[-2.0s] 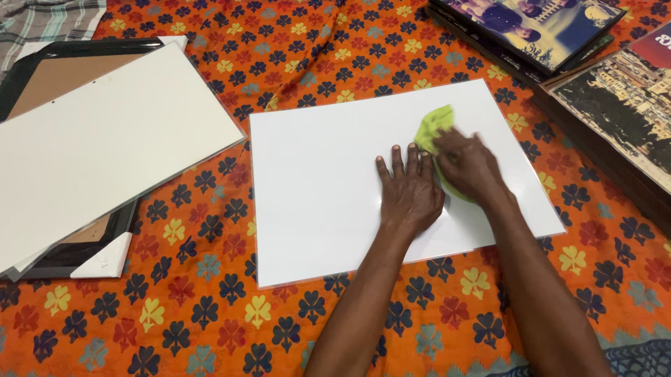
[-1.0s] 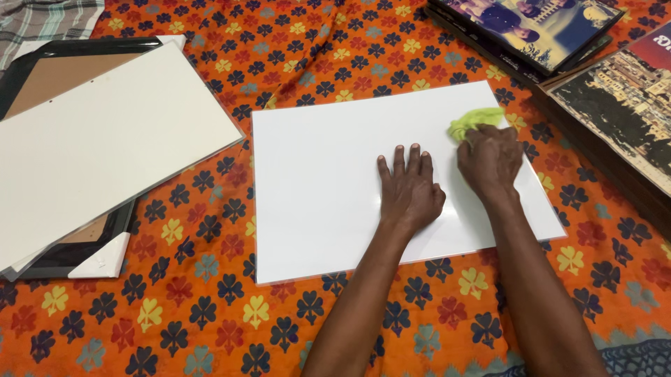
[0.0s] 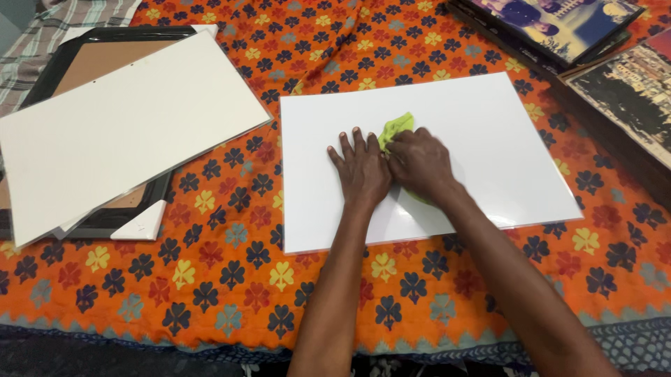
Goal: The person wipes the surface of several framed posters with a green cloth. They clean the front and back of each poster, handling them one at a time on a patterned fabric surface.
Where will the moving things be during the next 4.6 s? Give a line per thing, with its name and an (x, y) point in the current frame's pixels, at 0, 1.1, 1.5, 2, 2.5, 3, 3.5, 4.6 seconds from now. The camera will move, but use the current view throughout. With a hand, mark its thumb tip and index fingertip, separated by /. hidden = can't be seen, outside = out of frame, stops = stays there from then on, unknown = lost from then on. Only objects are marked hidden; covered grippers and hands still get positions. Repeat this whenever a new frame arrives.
green cloth: (398, 131) (323, 111) (296, 101) (296, 95) (292, 119) (290, 100) (318, 100) (289, 105)
left hand: (383, 154)/(370, 134) (341, 131)/(315, 114) (342, 123)/(301, 108) (332, 124)/(297, 110) (320, 127)/(289, 115) (322, 125)/(297, 112) (323, 127)/(301, 116) (328, 122)/(297, 111)
right hand: (401, 155)/(401, 148) (332, 139)/(326, 121) (303, 125)/(294, 110) (299, 124)/(292, 107) (305, 136)/(302, 123) (292, 122)/(284, 104) (319, 126)/(316, 107) (296, 117)/(287, 107)

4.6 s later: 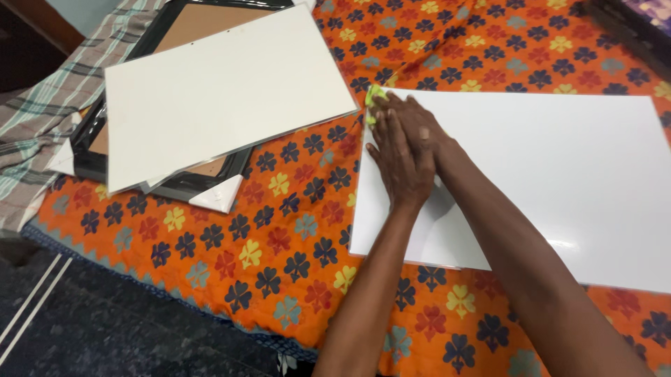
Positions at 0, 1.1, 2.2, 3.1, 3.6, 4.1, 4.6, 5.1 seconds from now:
green cloth: (375, 101) (450, 195) (455, 223) (432, 179) (481, 165) (482, 159) (496, 167) (558, 164)
laminated poster with roses and Telugu text: (519, 183) (523, 184) (532, 185) (527, 187) (519, 187) stops
left hand: (426, 131)/(387, 111) (410, 109)/(379, 116) (427, 137)/(416, 136) (418, 176)/(410, 156) (457, 170)/(442, 156) (462, 187)/(458, 157) (458, 186)/(455, 163) (533, 194)/(526, 164)
right hand: (382, 116)/(373, 102) (376, 189)/(367, 170) (386, 214)/(390, 203) (424, 214)/(431, 186) (471, 197)/(472, 184) (483, 198)/(481, 173) (487, 210)/(488, 180) (532, 205)/(531, 175)

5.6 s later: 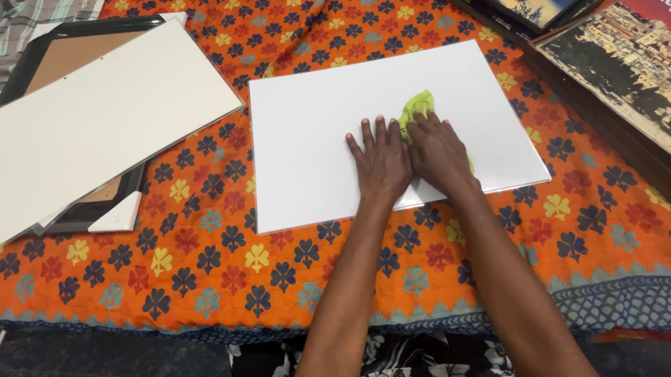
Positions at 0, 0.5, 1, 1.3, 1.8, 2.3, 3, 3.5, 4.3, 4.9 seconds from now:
green cloth: (417, 109) (424, 119) (484, 109) (516, 106) (476, 94) (467, 53) (453, 68) (451, 112) (417, 68) (375, 70)
left hand: (405, 144)/(392, 121) (405, 149)/(407, 122) (465, 138)/(454, 116) (464, 145)/(453, 117) (469, 142)/(456, 118) (470, 147)/(456, 118) (465, 148)/(456, 125) (447, 123)/(447, 120) (408, 145)/(388, 120) (363, 124)/(343, 99)
right hand: (416, 143)/(412, 125) (431, 155)/(426, 134) (470, 141)/(475, 120) (506, 133)/(509, 115) (472, 126)/(471, 103) (464, 75)/(464, 57) (454, 99)/(450, 78) (443, 166)/(445, 142) (408, 89)/(414, 69) (372, 92)/(375, 76)

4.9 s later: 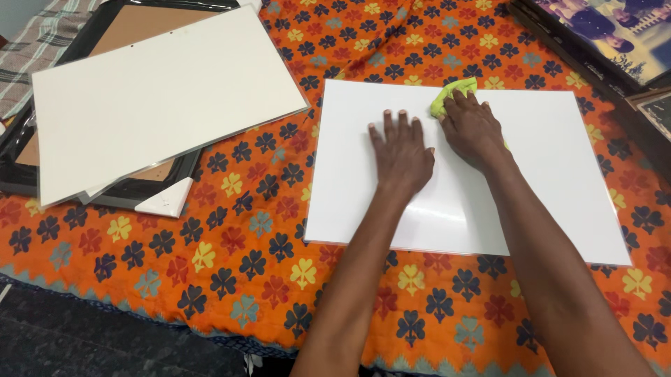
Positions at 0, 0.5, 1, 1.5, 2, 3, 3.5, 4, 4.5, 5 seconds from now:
green cloth: (452, 94) (426, 86) (424, 85) (361, 91) (330, 89) (401, 160) (404, 169) (413, 230) (478, 208) (531, 243)
laminated poster with roses and Telugu text: (459, 168) (456, 164) (455, 167) (453, 171) (450, 170) (466, 182) (465, 177) (463, 180) (480, 176) (481, 183)
left hand: (430, 150)/(413, 119) (425, 151)/(406, 121) (392, 135)/(359, 112) (355, 119)/(344, 93) (343, 108)/(314, 93) (313, 86)/(331, 86) (341, 95)/(343, 94) (385, 137)/(363, 118) (432, 198)/(424, 167) (509, 272)/(497, 229)
right hand: (444, 117)/(448, 100) (418, 111)/(419, 93) (404, 104)/(409, 87) (351, 101)/(351, 103) (326, 117)/(322, 101) (333, 158)/(329, 136) (333, 167)/(337, 149) (350, 241)/(342, 204) (459, 201)/(448, 174) (546, 197)/(533, 210)

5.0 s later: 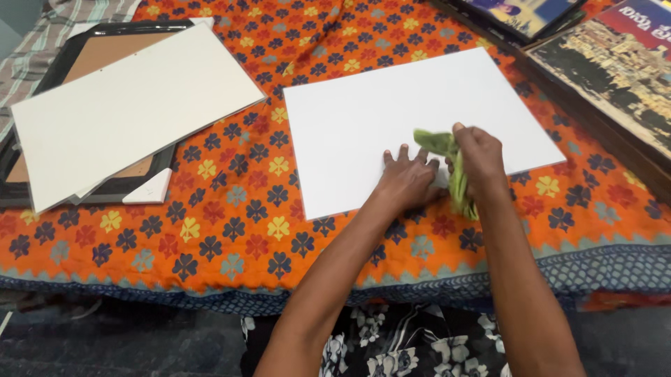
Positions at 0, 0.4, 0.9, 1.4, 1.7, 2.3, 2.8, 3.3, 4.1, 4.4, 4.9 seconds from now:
green cloth: (453, 165) (462, 194) (452, 83) (422, 145) (365, 129) (404, 157) (380, 130) (318, 93) (392, 81) (414, 87) (446, 110)
laminated poster with roses and Telugu text: (411, 129) (406, 112) (427, 47) (399, 119) (422, 142) (418, 143) (410, 132) (410, 131) (412, 134) stops
left hand: (444, 195)/(432, 165) (436, 158)/(433, 132) (451, 82)/(444, 48) (387, 154)/(392, 150) (387, 192)/(398, 202) (338, 118)/(323, 113) (348, 122)/(316, 106) (351, 140)/(321, 113) (354, 139)/(328, 118) (355, 137)/(332, 118) (406, 88)/(390, 77)
right hand: (454, 126)/(450, 140) (474, 140)/(458, 153) (455, 25)/(466, 6) (340, 155)/(346, 140) (354, 128)/(369, 109) (351, 168)/(339, 148) (323, 142)/(315, 114) (319, 103)/(313, 87) (385, 92)/(395, 75) (405, 100)/(416, 82) (398, 109)/(395, 79)

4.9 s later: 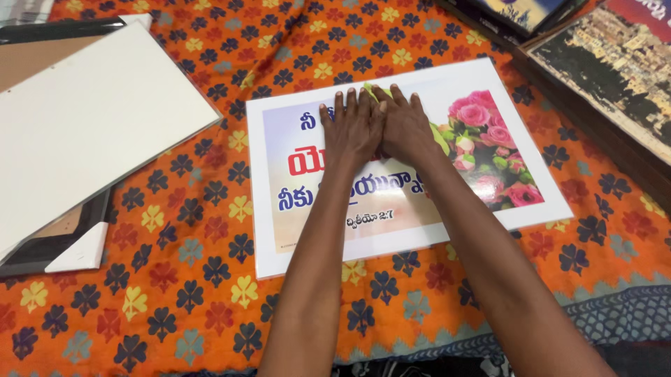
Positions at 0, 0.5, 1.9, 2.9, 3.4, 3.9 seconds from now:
green cloth: (432, 132) (429, 77) (496, 127) (332, 167) (402, 143) (301, 190)
left hand: (384, 108)/(365, 90) (396, 126)/(377, 97) (307, 144)/(307, 126) (322, 85)/(308, 121) (326, 145)/(311, 117) (331, 130)/(315, 146)
right hand: (376, 131)/(370, 94) (420, 90)/(430, 68) (450, 131)/(476, 98) (274, 175)/(270, 162) (389, 151)/(405, 116) (317, 215)/(304, 185)

